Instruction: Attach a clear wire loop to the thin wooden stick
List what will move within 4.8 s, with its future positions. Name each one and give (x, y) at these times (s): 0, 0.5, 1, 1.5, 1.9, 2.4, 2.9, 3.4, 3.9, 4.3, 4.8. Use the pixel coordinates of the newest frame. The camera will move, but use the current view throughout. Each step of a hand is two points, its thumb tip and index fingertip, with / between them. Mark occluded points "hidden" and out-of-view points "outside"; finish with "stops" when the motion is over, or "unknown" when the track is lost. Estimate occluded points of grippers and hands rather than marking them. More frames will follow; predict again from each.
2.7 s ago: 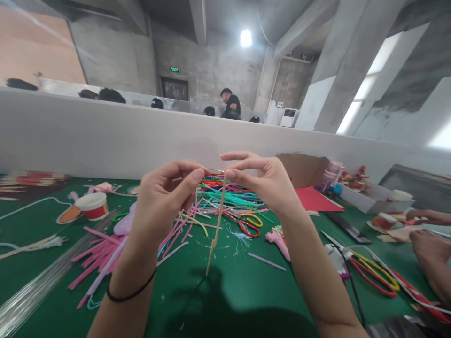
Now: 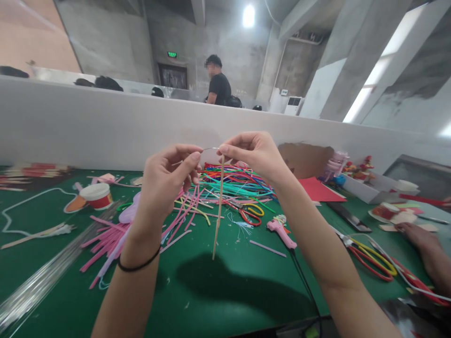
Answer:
thin wooden stick: (219, 208) (218, 209) (218, 209) (218, 210) (219, 210) (219, 208) (215, 189) (209, 194) (210, 194) stops
clear wire loop: (209, 148) (207, 149) (208, 149) (208, 150) (208, 150) (208, 149) (190, 133) (194, 145) (205, 142) (210, 145) (211, 146)
left hand: (202, 156)/(202, 153) (198, 154)/(198, 153) (198, 154)/(199, 154) (199, 155)/(199, 154) (198, 155)/(199, 155) (198, 154)/(199, 154) (169, 149)/(168, 140) (203, 161)/(198, 143) (207, 149)/(204, 140) (219, 153)/(209, 141) (221, 154)/(211, 141)
right hand: (218, 147)/(219, 153) (215, 151)/(217, 154) (217, 151)/(216, 156) (216, 151)/(217, 156) (216, 151)/(218, 156) (216, 148)/(217, 154) (200, 131)/(209, 135) (198, 145)/(201, 150) (205, 144)/(206, 147) (208, 145)/(209, 146) (210, 145)/(215, 148)

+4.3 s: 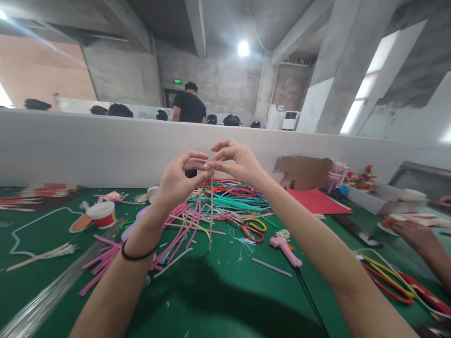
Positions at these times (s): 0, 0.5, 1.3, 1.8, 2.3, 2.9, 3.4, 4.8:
thin wooden stick: (211, 212) (212, 212) (217, 216) (235, 203) (231, 203) (233, 204) (229, 204) (212, 236)
clear wire loop: (209, 165) (210, 166) (223, 172) (237, 189) (234, 189) (235, 191) (233, 190) (216, 221)
left hand: (217, 172)/(209, 161) (219, 173)/(210, 162) (230, 175)/(221, 159) (238, 195)/(232, 176) (232, 196)/(228, 179) (233, 198)/(229, 179) (232, 199)/(231, 182) (220, 190)/(218, 187)
right hand: (207, 165)/(208, 166) (209, 165)/(213, 167) (226, 167)/(226, 170) (243, 187)/(241, 188) (241, 189)/(237, 187) (236, 196)/(238, 190) (237, 190)/(237, 189) (229, 192)/(222, 186)

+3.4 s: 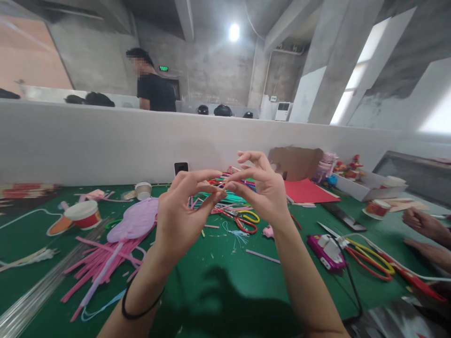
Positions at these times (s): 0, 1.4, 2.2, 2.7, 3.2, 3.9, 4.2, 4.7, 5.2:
thin wooden stick: (218, 200) (197, 237) (194, 238) (193, 234) (194, 232) stops
clear wire loop: (222, 184) (202, 219) (199, 221) (196, 218) (195, 222) (193, 225) (192, 226) (190, 225) (188, 230)
left hand: (222, 194)/(220, 176) (206, 184)/(204, 182) (206, 184)/(203, 182) (198, 177)/(198, 176) (199, 172)/(198, 174) (205, 170)/(200, 175) (207, 174)/(199, 177) (198, 176)/(197, 172) (195, 174)/(191, 171)
right hand: (226, 184)/(227, 183) (216, 187)/(208, 180) (218, 189)/(208, 184) (211, 178)/(204, 172) (204, 171)/(203, 172) (204, 170)/(202, 176) (203, 172)/(198, 178) (208, 174)/(199, 174) (198, 170)/(198, 171)

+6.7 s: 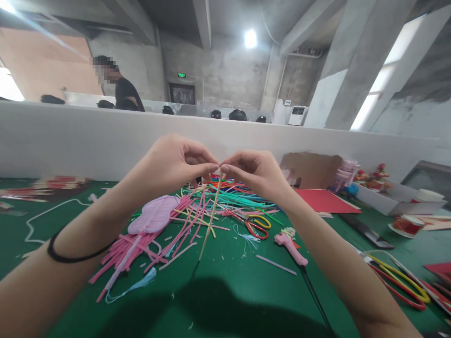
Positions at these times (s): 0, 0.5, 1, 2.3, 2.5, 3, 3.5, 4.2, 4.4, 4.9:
thin wooden stick: (211, 220) (212, 220) (211, 218) (223, 239) (223, 239) (223, 238) stops
clear wire loop: (211, 216) (212, 216) (211, 214) (225, 256) stops
left hand: (222, 170)/(218, 173) (225, 166)/(222, 169) (225, 162)/(220, 160) (218, 287)/(224, 264) (215, 293)/(222, 263) (215, 287)/(216, 292) (222, 292)/(222, 289) stops
right hand: (220, 169)/(220, 172) (225, 163)/(222, 170) (220, 164)/(221, 168) (230, 292)/(222, 277) (226, 296)/(222, 278) (229, 294)/(224, 284) (227, 289)/(229, 292) (234, 291)/(227, 290) (231, 290)/(226, 289) (255, 267)/(249, 257)

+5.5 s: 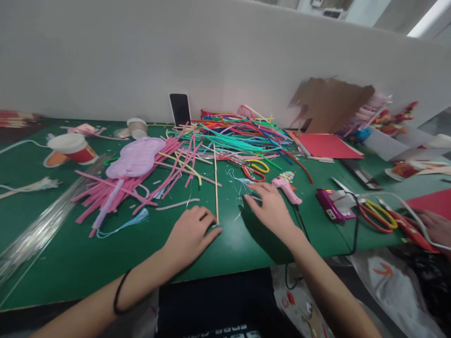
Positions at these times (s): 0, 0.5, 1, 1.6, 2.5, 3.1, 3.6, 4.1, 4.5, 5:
clear wire loop: (215, 202) (218, 209) (219, 211) (219, 209) (217, 205) stops
short pale pink pipe cleaner: (209, 180) (207, 186) (173, 198) (190, 204) stops
pale yellow pipe cleaner: (190, 169) (191, 172) (168, 156) stops
left hand: (221, 230)/(216, 228) (193, 180)/(200, 179) (169, 182)/(174, 184) (207, 181)/(204, 183) (203, 177)/(200, 179) (205, 178)/(202, 181) (211, 179)/(209, 178) (210, 176)/(206, 178) (207, 175)/(209, 177) (205, 176)/(206, 177)
right hand: (248, 195)/(246, 188) (226, 192)/(218, 184) (231, 189)/(225, 184) (232, 188)/(227, 181) (229, 188)/(225, 180) (227, 187)/(223, 180) (218, 180)/(217, 177) (215, 177)/(215, 177) (215, 175)/(211, 176) (215, 174)/(210, 176)

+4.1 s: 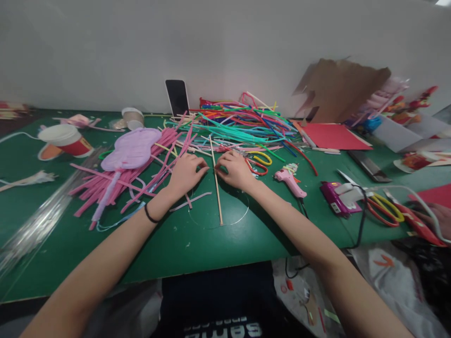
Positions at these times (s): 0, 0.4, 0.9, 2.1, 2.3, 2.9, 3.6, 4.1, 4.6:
right hand: (215, 170)/(215, 170) (215, 167)/(211, 169) (215, 167)/(210, 168) (219, 169)/(219, 168) (219, 168)/(219, 168) (219, 166)/(218, 166) (219, 164)/(218, 165) (218, 165)/(218, 165) (217, 165)/(213, 160)

